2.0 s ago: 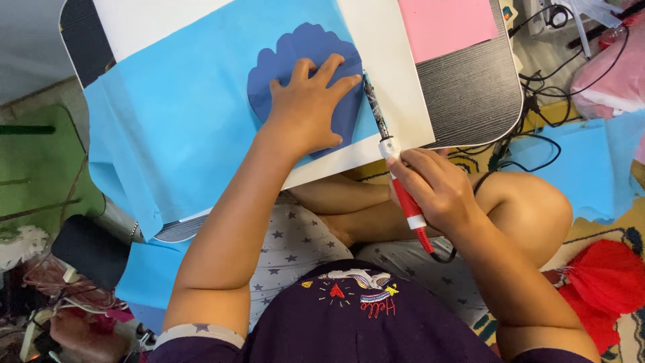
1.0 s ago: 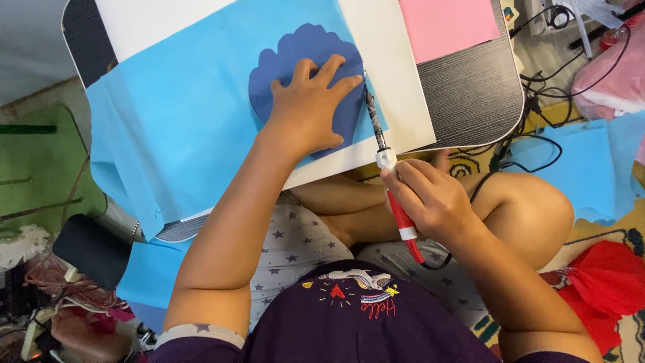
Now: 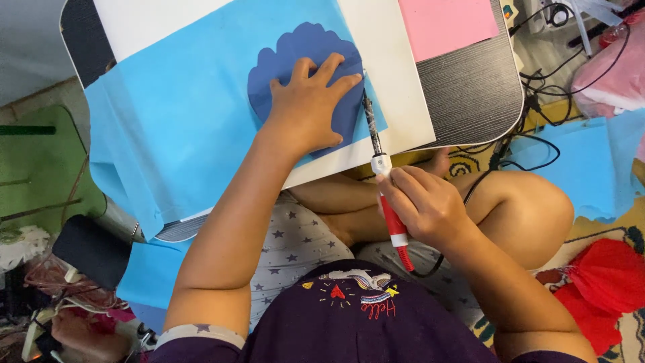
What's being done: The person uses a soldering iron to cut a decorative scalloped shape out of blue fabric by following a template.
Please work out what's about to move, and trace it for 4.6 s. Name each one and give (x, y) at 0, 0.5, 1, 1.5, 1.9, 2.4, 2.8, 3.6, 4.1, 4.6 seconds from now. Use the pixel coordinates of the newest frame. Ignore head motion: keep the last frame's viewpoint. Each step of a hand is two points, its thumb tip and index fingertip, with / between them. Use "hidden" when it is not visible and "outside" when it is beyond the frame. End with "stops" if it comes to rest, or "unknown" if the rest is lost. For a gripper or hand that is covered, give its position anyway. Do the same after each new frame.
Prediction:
red and white soldering iron: (385, 179) (384, 185) (474, 151) (505, 127) (423, 151) (395, 159) (391, 152) (390, 152) (385, 159) (379, 163)
dark blue scalloped template: (305, 88) (306, 87) (307, 84) (305, 80) (297, 71) (296, 66) (298, 61) stops
large light blue fabric sheet: (208, 115) (208, 115) (210, 109) (207, 99) (199, 96) (200, 85) stops
left hand: (332, 140)/(353, 79) (331, 138)/(354, 77) (343, 134)/(355, 73) (341, 132)/(354, 66) (339, 122)/(348, 52) (335, 116)/(346, 62) (336, 114)/(347, 62) (337, 112)/(348, 60) stops
right hand: (384, 187)/(382, 175) (383, 191)/(383, 179) (471, 165)/(482, 153) (495, 138)/(517, 121) (414, 159)/(425, 140) (389, 166)/(392, 153) (385, 164)/(388, 148) (385, 168)/(386, 150) (381, 175)/(381, 154) (372, 174)/(376, 159)

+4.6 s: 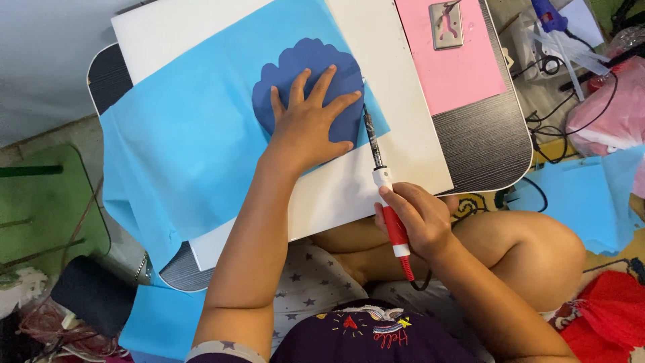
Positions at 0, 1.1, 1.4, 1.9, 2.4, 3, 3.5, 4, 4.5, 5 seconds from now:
red and white soldering iron: (386, 192) (380, 197) (391, 195) (390, 193) (386, 191) (383, 196) (382, 200) (383, 202) (380, 206) (381, 209)
left hand: (346, 146)/(352, 96) (347, 147)/(353, 94) (350, 139)/(352, 94) (348, 137)/(353, 113) stops
right hand: (379, 203)/(383, 187) (373, 207)/(379, 194) (384, 206)/(389, 193) (384, 201)/(384, 190) (379, 204)/(382, 188) (375, 210)/(378, 194) (376, 213)/(376, 197) (376, 217)/(377, 201) (374, 222)/(376, 204) (372, 223)/(375, 208)

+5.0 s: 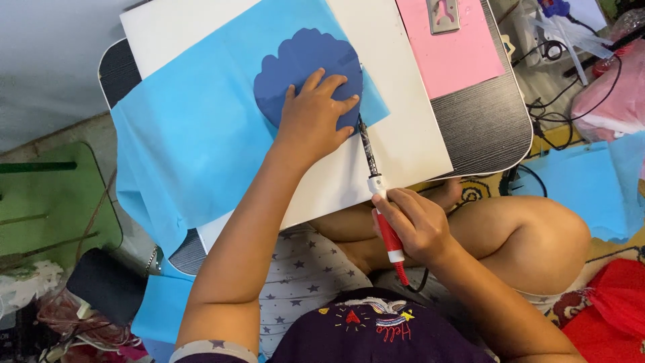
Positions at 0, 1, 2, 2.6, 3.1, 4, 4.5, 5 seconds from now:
red and white soldering iron: (381, 198) (381, 206) (383, 214) (400, 195) (397, 175) (441, 48) (444, 41) (444, 41)
left hand: (346, 129)/(353, 102) (346, 128)/(351, 102) (345, 127)/(351, 100) (345, 130)/(349, 87) (342, 130)/(347, 88) (343, 131)/(347, 86) (341, 129)/(346, 83) (341, 128)/(346, 80)
right hand: (373, 213)/(375, 197) (376, 218)/(377, 208) (378, 226)/(380, 217) (396, 206)/(398, 197) (394, 183)/(395, 176) (458, 57)/(445, 49) (389, 92)/(368, 71) (398, 101)/(369, 77)

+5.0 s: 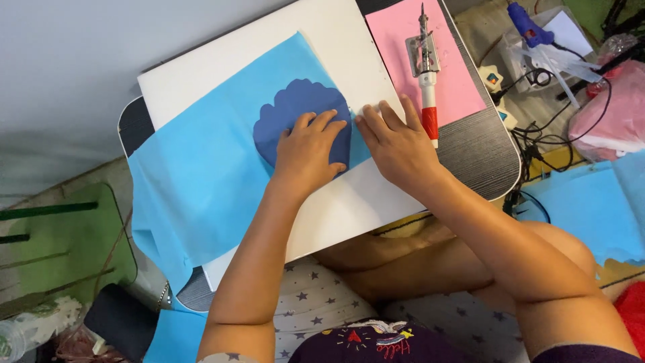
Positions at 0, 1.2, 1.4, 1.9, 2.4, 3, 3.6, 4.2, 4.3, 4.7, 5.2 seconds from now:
red and white soldering iron: (427, 86) (427, 86) (427, 86) (427, 86) (427, 86) (427, 86) (421, 157) (397, 224) (396, 222) (392, 221) (390, 219)
right hand: (391, 141)/(362, 121) (375, 139)/(360, 110) (379, 142)/(367, 111) (361, 172)/(357, 146) (355, 189)/(356, 152) (404, 143)/(414, 115) (425, 185)/(432, 157) (399, 246)/(404, 224) (398, 245)/(403, 223) (396, 243)/(399, 220) (394, 240)/(398, 218)

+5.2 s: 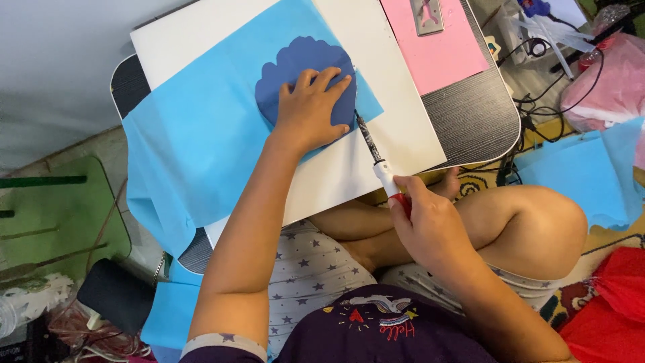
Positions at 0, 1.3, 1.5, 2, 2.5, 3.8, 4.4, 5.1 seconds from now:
red and white soldering iron: (389, 183) (378, 191) (380, 194) (381, 200) (401, 200) (432, 49) stops
small triangular blue fabric scrap: hidden hidden hidden hidden hidden (363, 109) (385, 121) (397, 261)
left hand: (342, 128)/(346, 83) (344, 127)/(343, 77) (344, 127)/(343, 77) (343, 127)/(343, 78) (342, 127)/(343, 77) (337, 129)/(339, 84) (337, 129)/(339, 84) (335, 143)/(339, 93)
right hand: (393, 203)/(397, 182) (387, 208)/(394, 191) (387, 213)/(395, 195) (388, 221)/(395, 204) (412, 219)/(417, 192) (373, 126)/(372, 104) (372, 162)/(380, 142) (385, 96)/(381, 85)

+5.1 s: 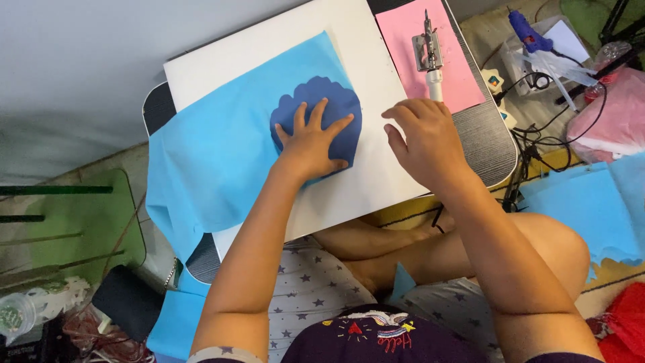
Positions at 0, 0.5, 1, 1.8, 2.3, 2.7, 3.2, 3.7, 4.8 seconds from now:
red and white soldering iron: (434, 85) (434, 85) (434, 85) (429, 94) (612, 18) (554, 34) (492, 51) (581, 40) (435, 96)
dark blue scalloped template: (315, 126) (330, 152) (326, 156) (323, 162) stops
large light blue fabric sheet: (244, 140) (255, 156) (250, 162) (246, 173) stops
left hand: (341, 166)/(347, 120) (347, 194)/(359, 148) (345, 175)/(345, 140) (342, 178)/(338, 133) (347, 178)/(339, 131) (349, 179)/(340, 133) (347, 181)/(340, 135) (346, 182)/(339, 137) (339, 181)/(334, 129)
right hand: (389, 126)/(386, 116) (383, 146)/(376, 139) (366, 161)/(357, 152) (428, 115)/(445, 96) (622, 44)/(621, 16) (605, 17)/outside (499, 74)/(484, 68) (543, 65)/(578, 40) (437, 102)/(440, 97)

